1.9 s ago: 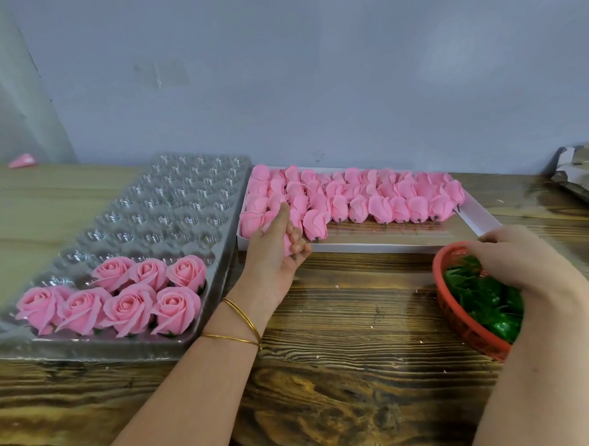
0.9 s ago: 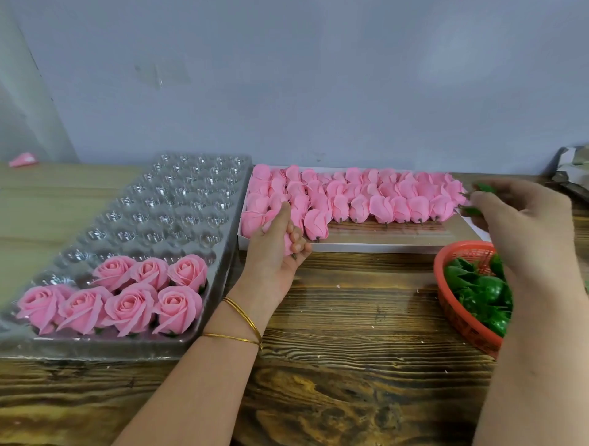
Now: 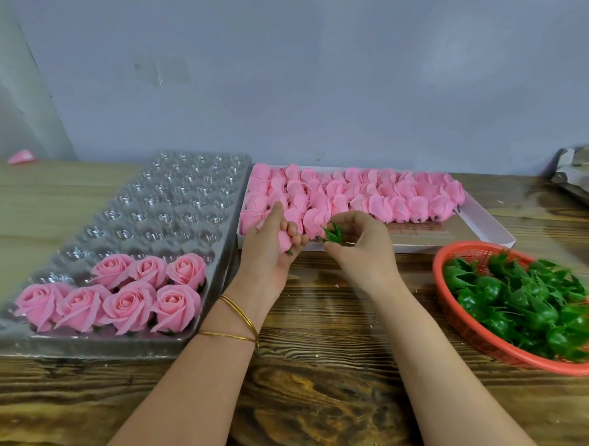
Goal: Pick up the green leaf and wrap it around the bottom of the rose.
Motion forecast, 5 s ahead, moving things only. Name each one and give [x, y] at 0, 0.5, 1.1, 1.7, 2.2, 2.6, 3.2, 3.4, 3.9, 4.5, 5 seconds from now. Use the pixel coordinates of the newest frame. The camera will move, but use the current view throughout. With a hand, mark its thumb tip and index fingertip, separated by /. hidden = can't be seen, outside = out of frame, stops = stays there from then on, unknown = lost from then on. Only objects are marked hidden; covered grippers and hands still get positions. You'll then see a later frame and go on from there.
pink artificial rose: [283, 239] [281, 233] [288, 234] [290, 234] [288, 235] [289, 235] [293, 235] [295, 235] [286, 227] [286, 227] [294, 234]
green plastic leaf base: [334, 235] [312, 245] [302, 248] [301, 247] [297, 243] [297, 245] [300, 245] [302, 245] [306, 245] [305, 244] [299, 246]
left hand: [284, 202]/[288, 225] [277, 200]/[284, 224] [285, 201]/[298, 225] [286, 200]/[299, 226] [286, 200]/[299, 227] [287, 201]/[303, 225] [294, 200]/[317, 223] [296, 201]/[319, 222] [301, 205]/[319, 228] [302, 205]/[321, 229] [292, 200]/[316, 223]
right hand: [327, 245]/[330, 220] [308, 258]/[308, 231] [288, 260]/[296, 229] [291, 261]/[301, 235] [302, 250]/[295, 231] [297, 257]/[299, 238] [297, 258]/[298, 239] [298, 260]/[301, 240] [297, 258]/[300, 242] [297, 258]/[300, 244] [304, 251]/[302, 241]

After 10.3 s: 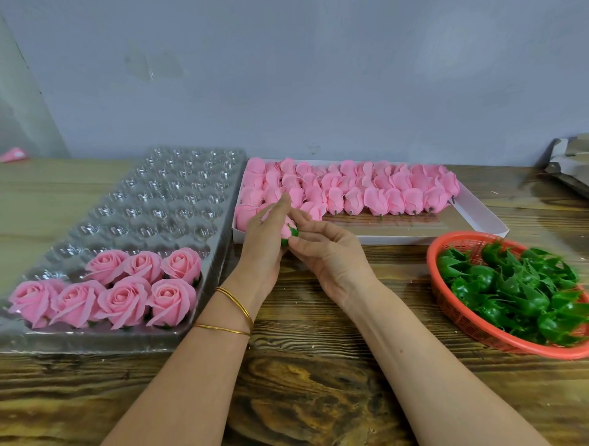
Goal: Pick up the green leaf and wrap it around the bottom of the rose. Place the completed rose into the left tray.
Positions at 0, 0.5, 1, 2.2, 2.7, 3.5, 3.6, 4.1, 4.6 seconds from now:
pink artificial rose: [285, 228] [285, 227] [285, 227] [285, 229] [289, 228] [291, 215] [295, 215] [284, 217] [282, 217]
left hand: [289, 196]/[303, 221] [287, 194]/[298, 223] [287, 195]/[311, 206] [295, 200]/[313, 207] [298, 197]/[321, 211] [323, 213]/[312, 208] [327, 219]/[317, 212] [320, 220]/[323, 224] [312, 210]/[318, 223]
right hand: [287, 245]/[293, 227] [291, 235]/[287, 230] [287, 240]/[281, 227] [291, 239]/[282, 228] [291, 241]/[285, 228] [295, 231]/[295, 213] [298, 231]/[301, 213] [290, 242]/[286, 218] [291, 240]/[291, 225]

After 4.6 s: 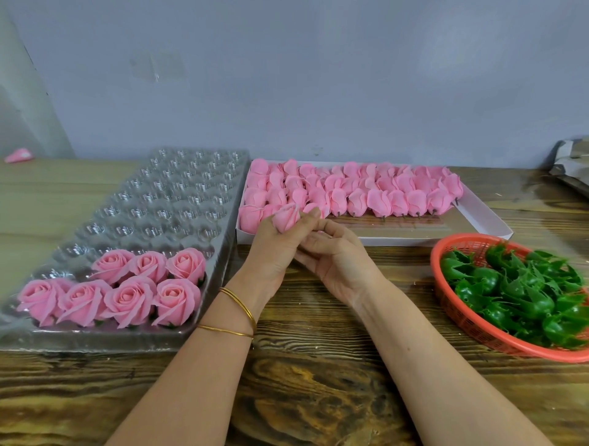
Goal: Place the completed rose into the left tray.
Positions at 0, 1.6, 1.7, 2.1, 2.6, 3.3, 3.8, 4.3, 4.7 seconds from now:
pink artificial rose: [286, 218] hidden [300, 221] [301, 223] [301, 224] [312, 233] stops
right hand: [295, 241]/[295, 226] [274, 212]/[282, 200] [275, 212]/[282, 199] [279, 219]/[286, 214] [283, 227]/[288, 227] [318, 196]/[307, 205] [301, 220]/[294, 216] [297, 235]/[294, 217] [307, 212]/[306, 206]

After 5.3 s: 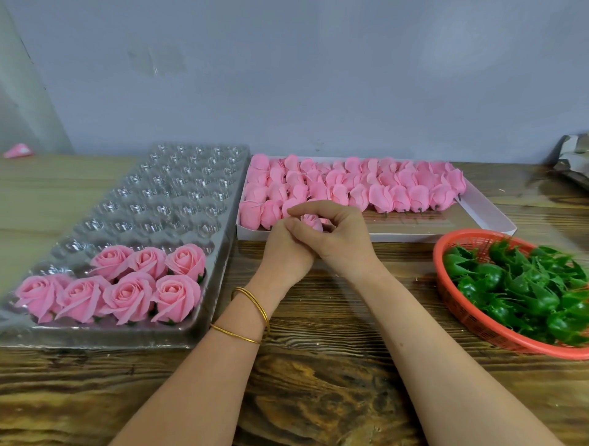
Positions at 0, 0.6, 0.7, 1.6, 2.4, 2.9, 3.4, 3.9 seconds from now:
pink artificial rose: [311, 223] [311, 227] [313, 227] [307, 224] [313, 226] [320, 233] [312, 230] [311, 228]
left hand: [319, 225]/[330, 230] [339, 230]/[339, 229] [341, 230]/[342, 229] [336, 234]/[326, 240] [342, 239]/[334, 247] [345, 249]/[335, 255] [335, 241]/[338, 238] [333, 230]/[345, 221]
right hand: [288, 222]/[288, 211] [323, 208]/[308, 203] [324, 210]/[310, 212] [308, 211]/[289, 215] [311, 218]/[299, 210] [311, 221]/[312, 218] [304, 210]/[304, 217] [295, 226]/[295, 221]

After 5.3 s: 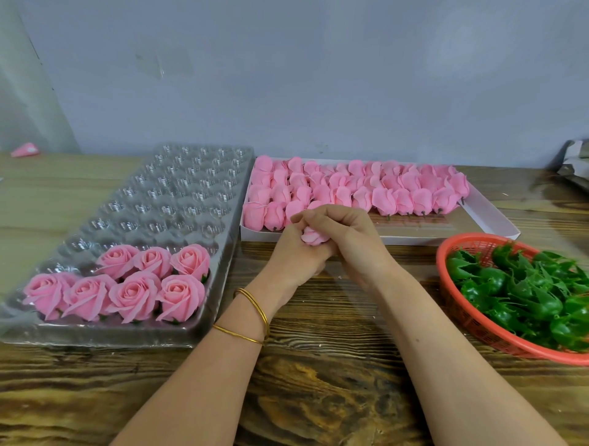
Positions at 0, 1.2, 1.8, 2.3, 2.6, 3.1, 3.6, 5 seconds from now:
pink artificial rose: [314, 234] [309, 223] [309, 226] [308, 228] [306, 226] [307, 227] [312, 231] [290, 212]
left hand: [341, 241]/[341, 235] [337, 234]/[335, 232] [332, 234]/[336, 228] [328, 235]/[331, 218] [329, 224]/[331, 214] [325, 228]/[330, 217] [332, 233]/[337, 220] [323, 208]/[314, 216]
right hand: [306, 215]/[301, 228] [317, 203]/[300, 206] [310, 215]/[300, 212] [310, 219]/[302, 214] [311, 204]/[296, 209] [307, 221]/[300, 213] [318, 203]/[307, 215] [301, 233]/[282, 219]

